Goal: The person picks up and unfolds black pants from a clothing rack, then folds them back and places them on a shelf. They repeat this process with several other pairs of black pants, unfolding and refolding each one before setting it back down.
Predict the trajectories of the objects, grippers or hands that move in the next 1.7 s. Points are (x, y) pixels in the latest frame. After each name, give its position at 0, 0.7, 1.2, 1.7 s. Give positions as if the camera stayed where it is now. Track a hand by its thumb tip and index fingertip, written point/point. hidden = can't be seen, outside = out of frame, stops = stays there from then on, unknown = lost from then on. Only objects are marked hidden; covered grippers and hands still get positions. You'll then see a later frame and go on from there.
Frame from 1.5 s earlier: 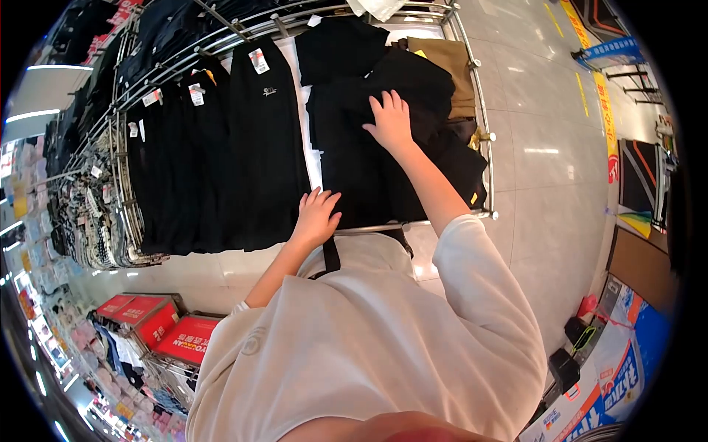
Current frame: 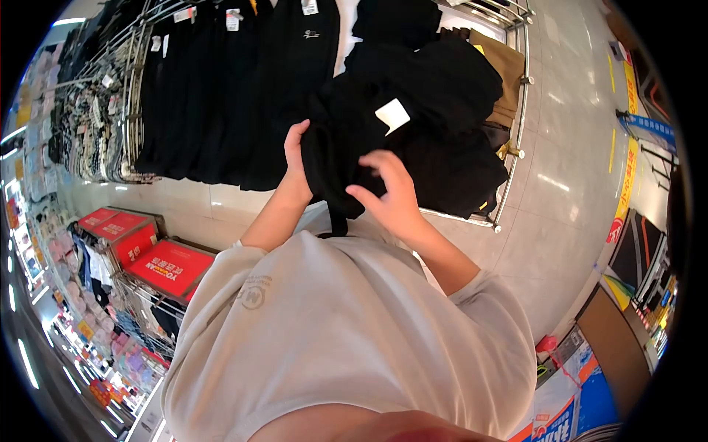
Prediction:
black pants: (348, 135) (250, 216) (209, 275) (186, 308)
left hand: (306, 120)/(352, 117) (226, 230)/(235, 203) (200, 281)/(200, 269) (194, 326)/(192, 304)
right hand: (352, 194)/(364, 160) (260, 225)/(269, 201) (183, 303)/(178, 293) (197, 334)/(182, 329)

